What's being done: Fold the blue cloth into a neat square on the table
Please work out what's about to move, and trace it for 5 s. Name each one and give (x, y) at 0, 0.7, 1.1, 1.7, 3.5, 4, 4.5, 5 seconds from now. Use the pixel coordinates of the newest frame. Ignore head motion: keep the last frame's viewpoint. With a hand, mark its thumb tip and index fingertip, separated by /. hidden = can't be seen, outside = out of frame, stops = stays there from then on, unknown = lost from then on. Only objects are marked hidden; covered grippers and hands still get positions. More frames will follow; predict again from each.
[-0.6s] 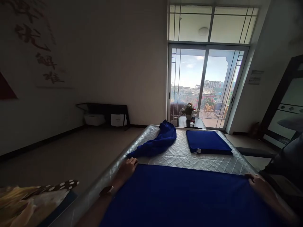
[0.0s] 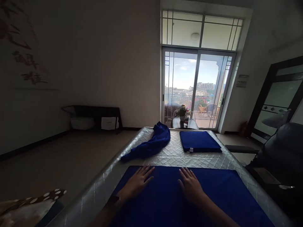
left hand: (153, 177)/(155, 168) (186, 179)/(186, 169) (156, 175)/(156, 167) unknown
right hand: (179, 181)/(177, 170) (185, 181)/(181, 167) (203, 178)/(202, 168) (227, 177)/(228, 170) outside/(247, 213) (186, 178)/(185, 169) (184, 177)/(184, 168) (223, 176)/(222, 168)

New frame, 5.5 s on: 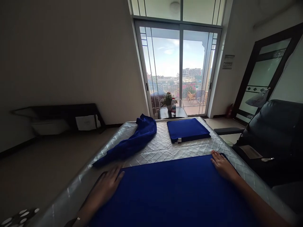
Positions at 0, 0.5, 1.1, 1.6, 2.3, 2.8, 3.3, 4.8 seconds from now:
flat blue cloth: (173, 189) (168, 189) (165, 178) (166, 181) stops
left hand: (120, 175)/(121, 167) (108, 171)/(111, 170) (107, 164)/(111, 164) (127, 151)/(127, 145) (141, 150)/(143, 144) (163, 167)/(166, 158) (121, 172)/(127, 165) (164, 163)/(167, 157)
right hand: (213, 161)/(211, 153) (213, 155)/(209, 155) (206, 148)/(204, 149) (180, 157)/(180, 150) (183, 156)/(180, 149) (166, 167)/(166, 157) (208, 156)/(208, 150) (167, 162)/(165, 154)

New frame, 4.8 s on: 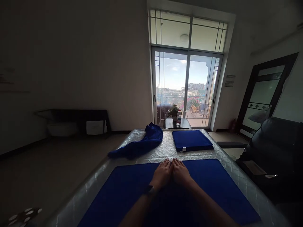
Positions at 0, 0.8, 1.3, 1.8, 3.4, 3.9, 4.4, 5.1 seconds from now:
left hand: (170, 169)/(173, 163) (131, 174)/(135, 167) (121, 174)/(121, 168) (141, 168)/(141, 162) (165, 209)/(165, 188) unknown
right hand: (173, 168)/(171, 161) (210, 165)/(211, 159) (214, 165)/(215, 160) (199, 166)/(200, 159) (178, 205)/(178, 185) (233, 205)/(230, 188) (217, 196)/(215, 184) (199, 198)/(199, 184)

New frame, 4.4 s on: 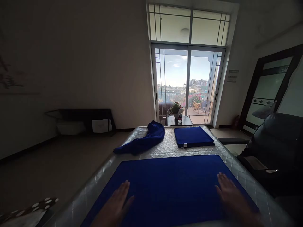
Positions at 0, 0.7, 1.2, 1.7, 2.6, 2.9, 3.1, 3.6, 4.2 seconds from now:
left hand: (132, 200)/(132, 182) (146, 202)/(147, 184) unknown
right hand: (216, 189)/(215, 178) (199, 190)/(199, 178) (232, 194)/(231, 181) (190, 180)/(190, 170) (226, 179)/(223, 171) (222, 175)/(220, 166) (188, 167)/(187, 159) (182, 164)/(181, 157) (214, 162)/(214, 156)

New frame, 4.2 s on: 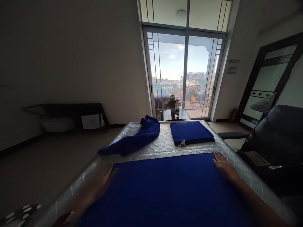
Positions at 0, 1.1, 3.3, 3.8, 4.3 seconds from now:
left hand: (114, 170)/(112, 164) (118, 168)/(110, 162) (164, 177)/(165, 165) (143, 191)/(145, 176) (104, 209)/(116, 191)
right hand: (215, 160)/(214, 153) (215, 159)/(216, 152) (174, 177)/(172, 162) (196, 178)/(197, 164) (221, 183)/(217, 170)

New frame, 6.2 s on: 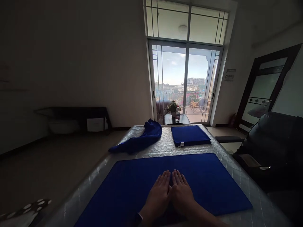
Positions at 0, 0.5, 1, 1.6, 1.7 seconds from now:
left hand: (174, 189)/(172, 175) (115, 201)/(117, 186) (113, 189)/(115, 173) (173, 182)/(170, 169) (173, 181)/(171, 169)
right hand: (169, 189)/(168, 175) (215, 185)/(216, 174) (220, 178)/(218, 170) (168, 178)/(168, 168) (168, 179)/(168, 168)

